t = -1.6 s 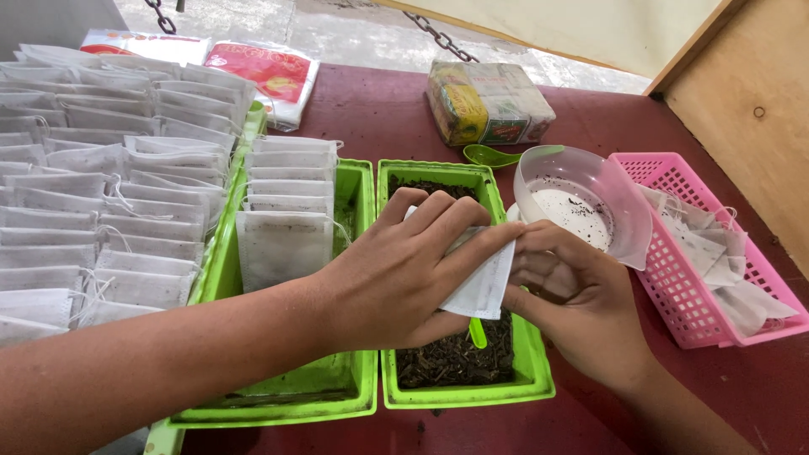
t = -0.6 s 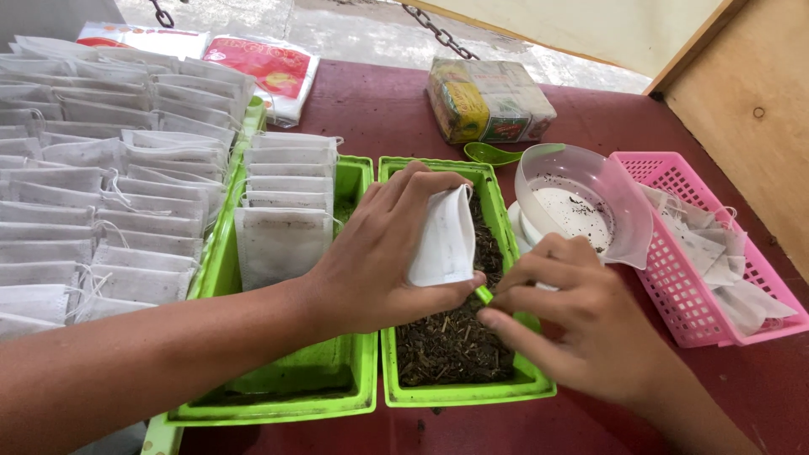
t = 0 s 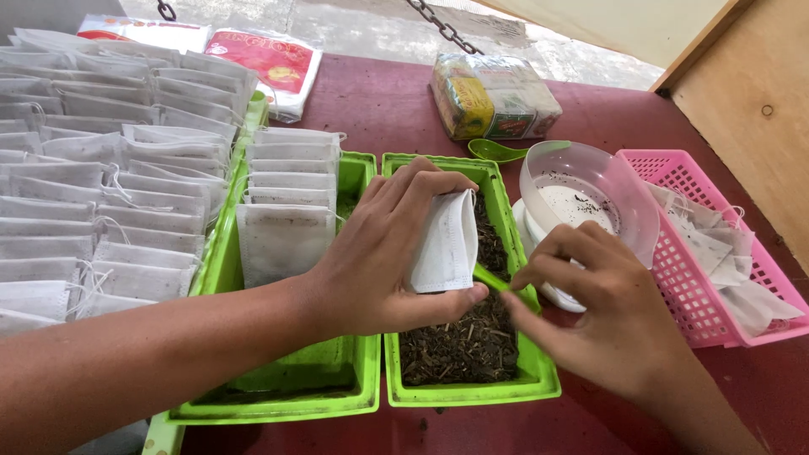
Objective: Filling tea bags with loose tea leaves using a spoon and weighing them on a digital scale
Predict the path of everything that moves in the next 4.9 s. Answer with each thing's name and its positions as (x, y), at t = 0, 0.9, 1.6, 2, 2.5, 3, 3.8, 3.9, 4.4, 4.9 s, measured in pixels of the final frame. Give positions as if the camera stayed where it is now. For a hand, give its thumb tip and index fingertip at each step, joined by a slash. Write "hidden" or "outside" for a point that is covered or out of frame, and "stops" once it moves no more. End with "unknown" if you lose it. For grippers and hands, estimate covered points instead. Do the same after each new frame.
white drawstring tea bag: (444, 244) (438, 235) (433, 223) stops
green plastic spoon: (487, 277) (499, 243) (498, 214) (492, 229) (490, 265) (481, 225) (486, 257) (488, 269) (494, 288) (484, 283)
left hand: (483, 295)/(471, 192) (462, 267)/(465, 200) (460, 236)/(452, 205) stops
right hand: (503, 295)/(516, 295) (532, 259)/(540, 252) (546, 255)/(520, 239) (531, 257)/(519, 241) (531, 254)/(523, 236) (518, 272)/(502, 252) (535, 258)/(527, 254) (529, 258)/(528, 250) (504, 298)/(499, 249) (494, 288)/(496, 247)

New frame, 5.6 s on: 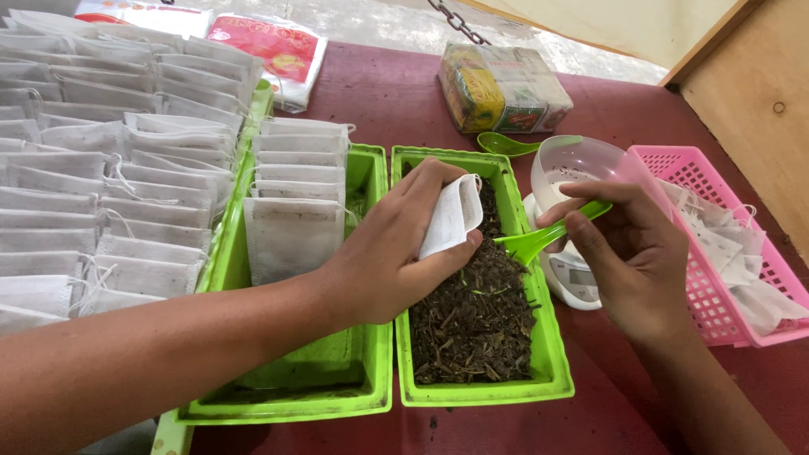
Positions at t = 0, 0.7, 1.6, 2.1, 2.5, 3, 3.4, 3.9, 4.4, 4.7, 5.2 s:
white drawstring tea bag: (451, 217) (452, 218) (453, 220) (460, 234) (466, 251) (470, 258) (467, 260) (459, 249) (462, 238) (455, 226) (501, 288)
green plastic spoon: (540, 239) (533, 233) (537, 243) (550, 254) (571, 234) (556, 247) (523, 257) (549, 224) (580, 190) (566, 204) (528, 298)
left hand: (480, 234)/(470, 196) (481, 235)/(471, 199) (481, 236)/(471, 198) (481, 266)/(481, 205) (487, 294)/(488, 217) (484, 303)/(491, 228) (486, 296)/(502, 232) (488, 279)/(502, 217) (489, 257)/(497, 214) (473, 248)/(484, 181) (490, 270)/(549, 229)
right hand: (567, 216)/(565, 192) (563, 217)/(565, 208) (562, 221)/(564, 211) (584, 222)/(584, 205) (620, 202)/(629, 194) (555, 264)/(600, 229) (535, 307)/(535, 287) (580, 255)/(607, 274) (599, 215)/(629, 219) (584, 223)/(614, 216) (543, 268)/(563, 225)

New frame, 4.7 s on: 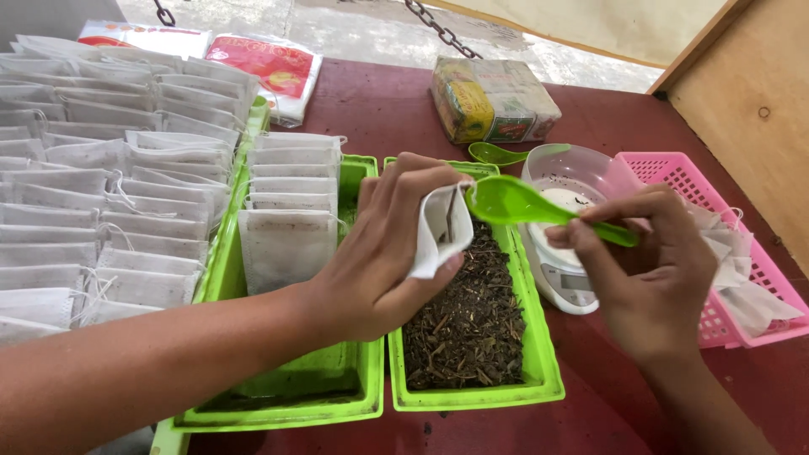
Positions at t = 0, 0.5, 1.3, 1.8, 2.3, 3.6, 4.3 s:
white drawstring tea bag: (439, 233) (485, 292) (512, 255) (511, 257) (515, 246) (502, 273) (509, 262)
green plastic spoon: (541, 209) (505, 299) stops
left hand: (455, 253)/(465, 188) (469, 273)/(528, 233) (489, 286)/(496, 235) (482, 297)/(469, 284) (486, 277)/(487, 267) (490, 300)/(468, 287) (490, 290)/(477, 274)
right hand: (567, 227)/(595, 219) (528, 271)/(544, 230) (548, 278)/(620, 238) (546, 268)/(572, 249) (565, 278)/(564, 221) (508, 287)/(535, 293) (541, 268)/(541, 257)

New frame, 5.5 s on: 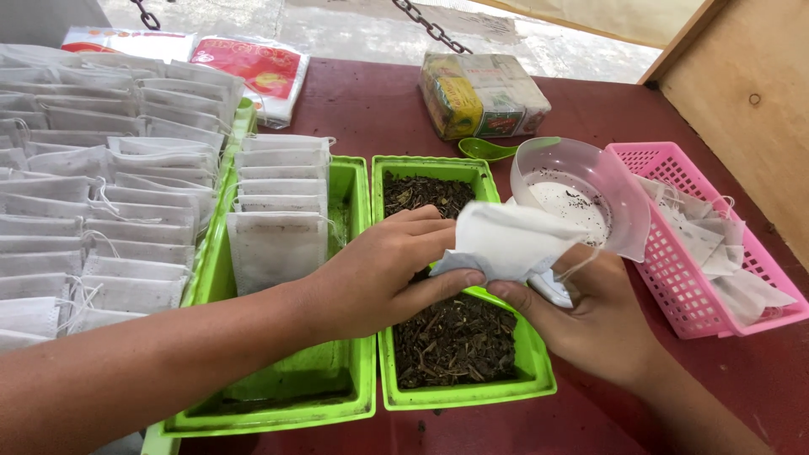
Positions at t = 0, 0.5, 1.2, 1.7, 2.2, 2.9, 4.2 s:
white drawstring tea bag: (508, 244) (498, 267) (494, 266) (495, 286) (491, 262) (512, 270) (582, 212)
left hand: (478, 282)/(476, 267) (476, 285)/(462, 286) (481, 289)/(462, 283) (469, 275)/(466, 272) (473, 281)/(456, 270) (499, 280)/(492, 264) (587, 151)/(585, 122)
right hand: (495, 284)/(496, 247) (500, 274)/(509, 279) (496, 280)/(508, 278) (490, 286)/(489, 281) (504, 272)/(519, 266) (509, 276)/(502, 262) (610, 189)/(634, 172)

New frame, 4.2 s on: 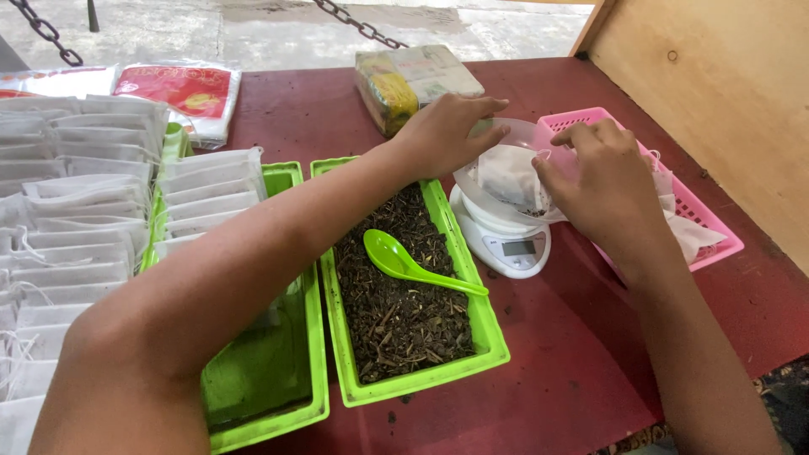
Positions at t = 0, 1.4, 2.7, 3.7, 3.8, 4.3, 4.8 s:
left hand: (510, 127)/(508, 100) (506, 124)/(507, 128) (505, 149)/(499, 148) stops

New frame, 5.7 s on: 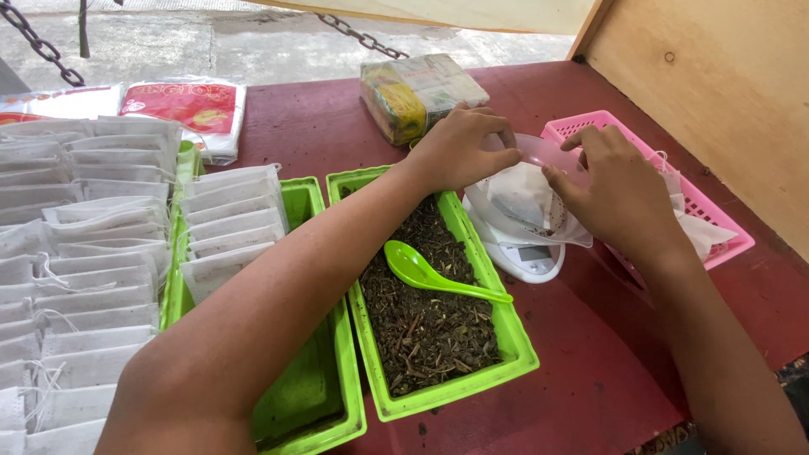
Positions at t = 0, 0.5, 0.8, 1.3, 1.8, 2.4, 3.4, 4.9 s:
white drawstring tea bag: (525, 197) (525, 197) (525, 197) (521, 198) (543, 142) (384, 288) (229, 345) (273, 355)
left hand: (518, 154)/(510, 154) (518, 155)/(511, 155) (518, 155)/(510, 157) (529, 155)/(516, 149) (532, 142)/(538, 126) (361, 309)/(346, 309) (202, 349)/(229, 309) (571, 184)/(581, 163)
right hand: (546, 171)/(565, 152) (546, 171)/(566, 151) (548, 172)/(568, 150) (537, 189)/(552, 181) (574, 143)/(576, 135) (427, 279)/(446, 208) (283, 444)/(258, 425) (622, 164)/(627, 188)

